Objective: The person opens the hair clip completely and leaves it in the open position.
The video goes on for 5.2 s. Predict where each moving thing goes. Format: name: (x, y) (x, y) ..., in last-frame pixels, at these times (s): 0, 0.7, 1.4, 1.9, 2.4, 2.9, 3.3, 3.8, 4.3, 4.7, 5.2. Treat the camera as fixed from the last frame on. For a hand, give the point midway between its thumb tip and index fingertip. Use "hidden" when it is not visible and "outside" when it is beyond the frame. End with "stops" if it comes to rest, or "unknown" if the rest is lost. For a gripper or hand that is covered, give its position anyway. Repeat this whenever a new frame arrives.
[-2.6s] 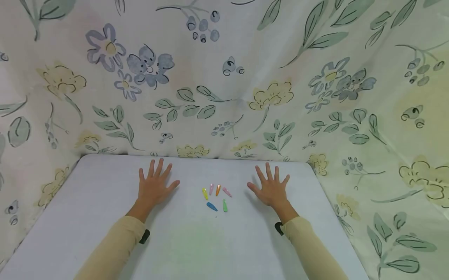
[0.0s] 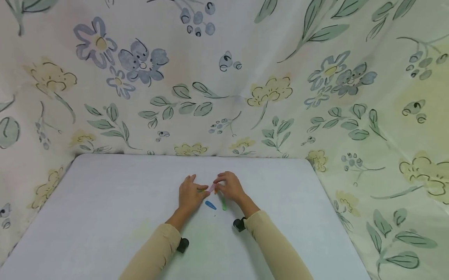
lilac-pink hair clip: (212, 187) (211, 188) (216, 181) (216, 181) (215, 179) (214, 181) (212, 184) stops
left hand: (207, 190) (207, 190) (211, 183) (210, 181) (209, 178) (208, 182) (206, 186) (205, 187) (204, 184) (209, 188) (211, 194)

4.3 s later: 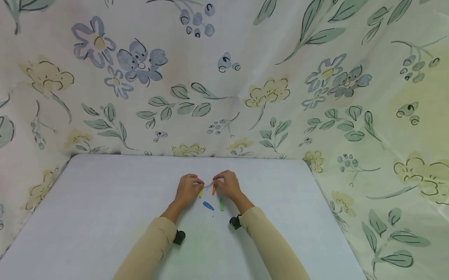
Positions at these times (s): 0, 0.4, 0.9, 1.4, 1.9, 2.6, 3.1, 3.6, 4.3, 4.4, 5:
left hand: (202, 185) (207, 189) (209, 194) (206, 193) (206, 188) (210, 189) (211, 191) (209, 188) (209, 192) stops
right hand: (214, 181) (216, 184) (216, 188) (216, 190) (216, 187) (220, 191) stops

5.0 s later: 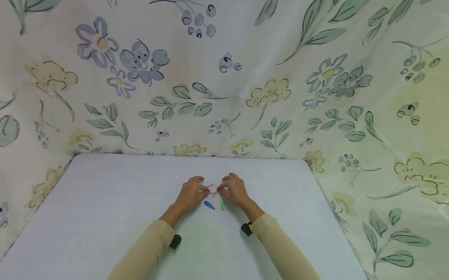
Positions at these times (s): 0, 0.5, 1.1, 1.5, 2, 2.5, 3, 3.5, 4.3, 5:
yellow hair clip: (202, 194) (202, 194) (201, 192) (202, 194) (206, 190) (209, 184) (210, 182) (211, 182) (211, 181) (207, 185)
left hand: (207, 194) (202, 187) (199, 190) (197, 191) (199, 187) (202, 184) (204, 182) (206, 183) (205, 182) (201, 186)
right hand: (219, 191) (215, 190) (211, 192) (211, 192) (210, 191) (213, 185) (215, 182) (216, 182) (215, 181) (212, 185)

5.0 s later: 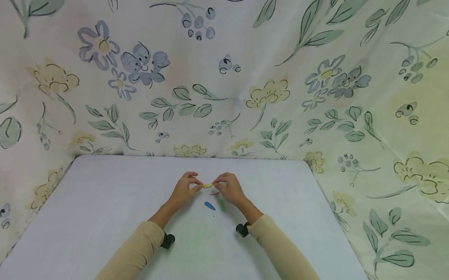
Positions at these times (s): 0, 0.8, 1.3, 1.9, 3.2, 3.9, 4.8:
blue hair clip: (210, 205) (210, 205) (210, 205) (210, 206) (211, 200) (212, 190) (211, 190)
left hand: (201, 187) (198, 193) (201, 197) (205, 207) (207, 201) (207, 189) (206, 190)
right hand: (213, 185) (209, 192) (210, 193) (211, 210) (216, 201) (217, 190) (216, 191)

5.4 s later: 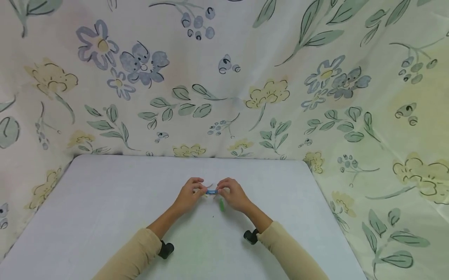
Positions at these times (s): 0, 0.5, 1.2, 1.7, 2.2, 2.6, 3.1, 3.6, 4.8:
blue hair clip: (211, 192) (210, 196) (208, 201) (209, 204) stops
left hand: (205, 192) (204, 196) (203, 200) (208, 202) (215, 207) (216, 211) (215, 210) (213, 203) (212, 197)
right hand: (216, 192) (214, 195) (213, 201) (219, 199) (221, 202) (221, 203) (223, 204) (223, 204) (222, 200)

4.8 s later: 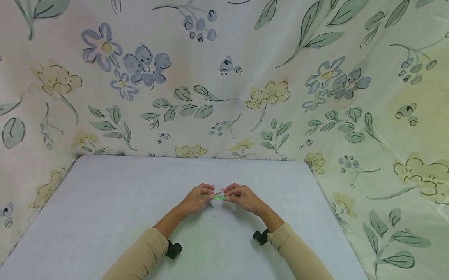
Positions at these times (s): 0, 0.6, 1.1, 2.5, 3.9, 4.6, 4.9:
green hair clip: (219, 198) (220, 198) (221, 198) (223, 207) stops
left hand: (214, 197) (215, 198) (215, 199) (217, 206) (222, 190) stops

